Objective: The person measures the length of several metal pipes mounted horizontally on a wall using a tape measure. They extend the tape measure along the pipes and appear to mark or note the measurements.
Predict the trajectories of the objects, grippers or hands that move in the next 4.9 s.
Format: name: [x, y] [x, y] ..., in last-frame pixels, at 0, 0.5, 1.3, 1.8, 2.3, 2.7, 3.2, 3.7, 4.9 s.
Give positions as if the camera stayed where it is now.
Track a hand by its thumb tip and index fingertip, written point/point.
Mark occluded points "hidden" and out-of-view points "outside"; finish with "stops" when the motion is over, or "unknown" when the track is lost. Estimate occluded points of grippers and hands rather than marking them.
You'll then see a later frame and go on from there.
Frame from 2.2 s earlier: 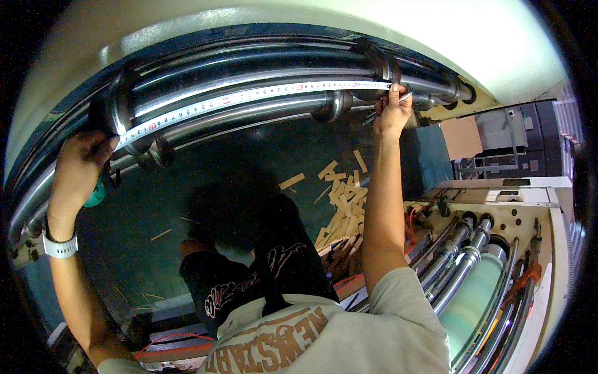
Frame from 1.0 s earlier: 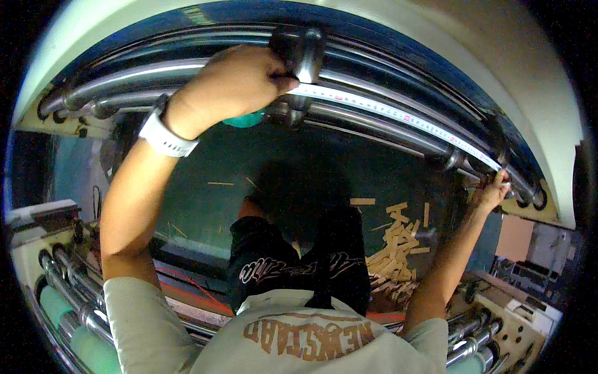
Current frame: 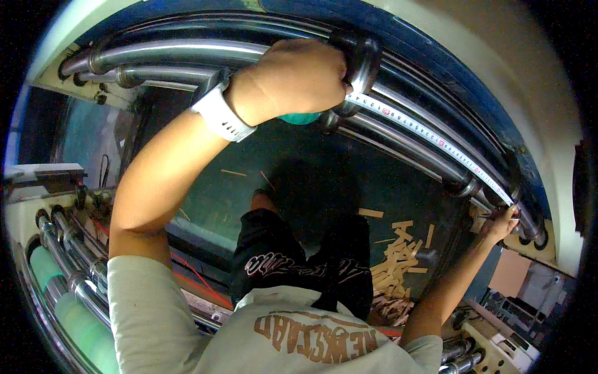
green tape measure with white blade: [425, 134] [432, 142] [391, 140] [391, 139] [409, 146] [427, 154] [452, 167] [444, 157] [422, 138]
long metal hex key: hidden [485, 219] hidden hidden hidden [496, 214] [499, 220] [500, 218] hidden
silver hex key: hidden [479, 223] hidden hidden hidden [494, 213] [497, 218] [498, 216] hidden
left hand: [346, 87]/[329, 81] [325, 85]/[311, 77] [286, 81]/[286, 75] [285, 82]/[284, 76] [259, 77]/[261, 73] [274, 83]/[273, 77] [318, 96]/[301, 96] [328, 95]/[309, 92] [342, 96]/[326, 89]
right hand: [514, 205]/[512, 208] [516, 214]/[507, 211] [522, 225]/[519, 221] [521, 222]/[519, 218] [514, 222]/[508, 221] [496, 199]/[497, 201] [499, 205]/[496, 208] [501, 203]/[499, 205] [509, 211]/[506, 211]

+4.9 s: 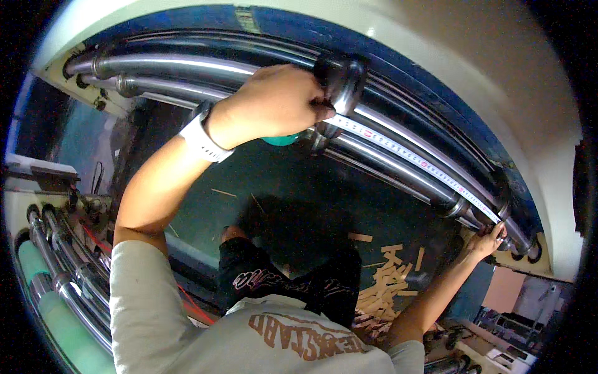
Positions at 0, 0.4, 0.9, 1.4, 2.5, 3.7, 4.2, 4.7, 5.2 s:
green tape measure with white blade: [411, 157] [418, 156] [420, 155] [421, 155] [423, 155] [424, 156] [417, 154] [412, 165] [407, 166]
long metal hex key: hidden hidden hidden hidden hidden hidden hidden [440, 225] [444, 258]
silver hex key: hidden hidden hidden hidden hidden hidden hidden [436, 229] [440, 264]
left hand: [330, 114]/[313, 107] [335, 110]/[318, 105] [334, 107]/[317, 102] [332, 106]/[317, 102] [340, 105]/[322, 99] [337, 104]/[322, 99] [332, 108]/[321, 102] [324, 118]/[315, 110] [315, 122]/[299, 119]
right hand: [502, 223]/[499, 224] [503, 222]/[499, 225] [503, 225]/[500, 223] [504, 223]/[500, 224] [504, 223]/[500, 224] [505, 223]/[502, 224] [501, 223]/[498, 222] [472, 215]/[464, 217] [457, 234]/[452, 233]

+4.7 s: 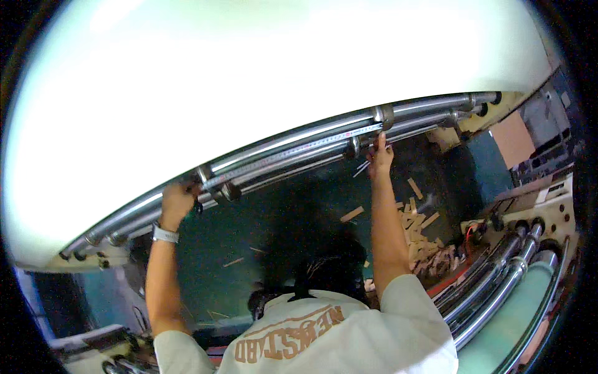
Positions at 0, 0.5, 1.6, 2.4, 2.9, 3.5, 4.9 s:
green tape measure with white blade: [285, 153] [285, 156] [266, 263] [276, 255] [271, 263] [265, 260] [263, 269]
long metal hex key: [362, 165] [386, 186] [392, 128] [394, 120] [394, 124] [341, 156] [391, 136]
silver hex key: [361, 171] [387, 194] hidden hidden hidden [343, 169] [396, 149]
left hand: [200, 187]/[195, 184] [196, 194]/[190, 198] [238, 306]/[236, 309] [253, 300]/[254, 304] [253, 308]/[253, 313] [243, 307]/[242, 309] [236, 307]/[237, 308]
right hand: [383, 133]/[380, 140] [380, 159]/[378, 162] [396, 132]/[394, 124] [398, 118]/[392, 111] [397, 126]/[397, 125] [369, 136]/[364, 140] [391, 147]/[389, 143]

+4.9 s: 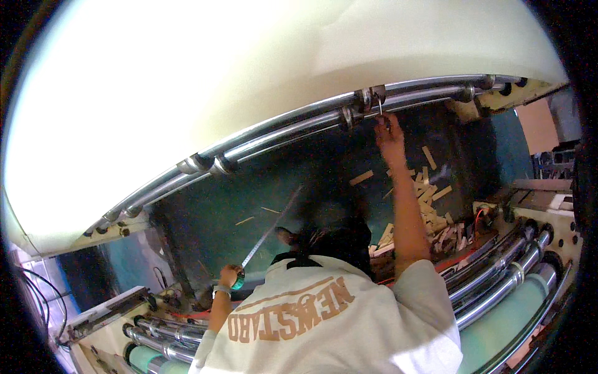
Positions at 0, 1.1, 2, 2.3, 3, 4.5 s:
green tape measure with white blade: [266, 234] [281, 229] [277, 226] [270, 224] [274, 208] [275, 194]
long metal hex key: [381, 110] [387, 92] [411, 89] stops
silver hex key: [386, 124] [399, 94] [332, 154] [340, 149] [343, 149] [350, 156]
left hand: [238, 268]/[240, 269] [255, 264]/[255, 266] [245, 263]/[246, 266] [237, 259]/[237, 263] [235, 239]/[236, 244] [224, 239]/[224, 244]
right hand: [380, 122]/[378, 118] [400, 89]/[393, 81] [342, 127]/[344, 130] [354, 126]/[352, 127] [349, 117]/[349, 121] [354, 125]/[354, 128]

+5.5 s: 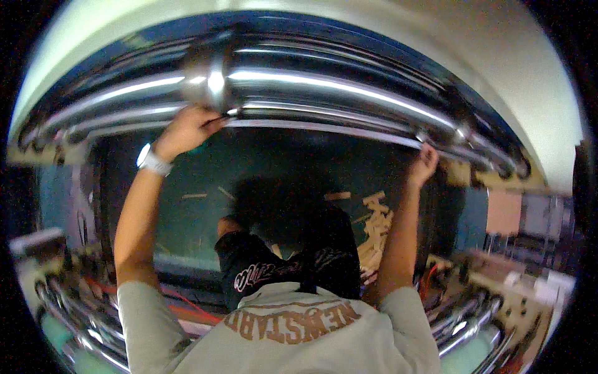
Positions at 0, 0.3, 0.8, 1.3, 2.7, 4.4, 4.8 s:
green tape measure with white blade: [318, 126] [311, 120] [315, 112] [311, 124] [309, 123] [305, 128] [305, 128]
small steel shaft collar: [425, 138] [423, 137] [423, 137] [423, 137] [423, 137] [406, 137] [407, 135]
left hand: [223, 124]/[218, 120] [226, 118]/[218, 117] [224, 108]/[216, 107] [214, 114]/[211, 111] [211, 117]/[207, 116] [204, 123]/[198, 123] [204, 122]/[199, 121]
right hand: [423, 145]/[424, 147] [430, 144]/[429, 144] [431, 140]/[431, 143] [424, 153]/[421, 155] [424, 146]/[423, 147] [405, 148]/[390, 144] [404, 147]/[389, 146]

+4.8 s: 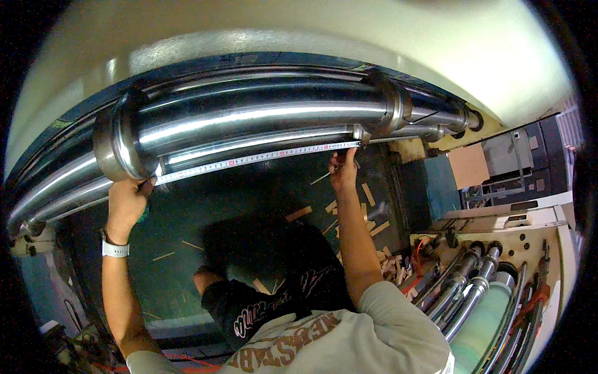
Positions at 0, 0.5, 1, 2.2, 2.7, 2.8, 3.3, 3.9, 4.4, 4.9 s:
green tape measure with white blade: [252, 159] [254, 158] [250, 157] [244, 149] [246, 158] [247, 159] [246, 159] [246, 158] [246, 159] [251, 154]
silver hex key: [322, 178] [372, 169] hidden hidden [334, 183] [333, 183] [332, 180] [332, 181] [374, 152] [387, 153]
right hand: [356, 146]/[340, 150] [365, 150]/[362, 153] [372, 138]/[370, 142] [374, 135]/[374, 139] [363, 148]/[352, 154] [363, 146]/[346, 148] [361, 146]/[343, 146] [361, 144]/[343, 147] [366, 139]/[366, 144] [379, 138]/[379, 143]

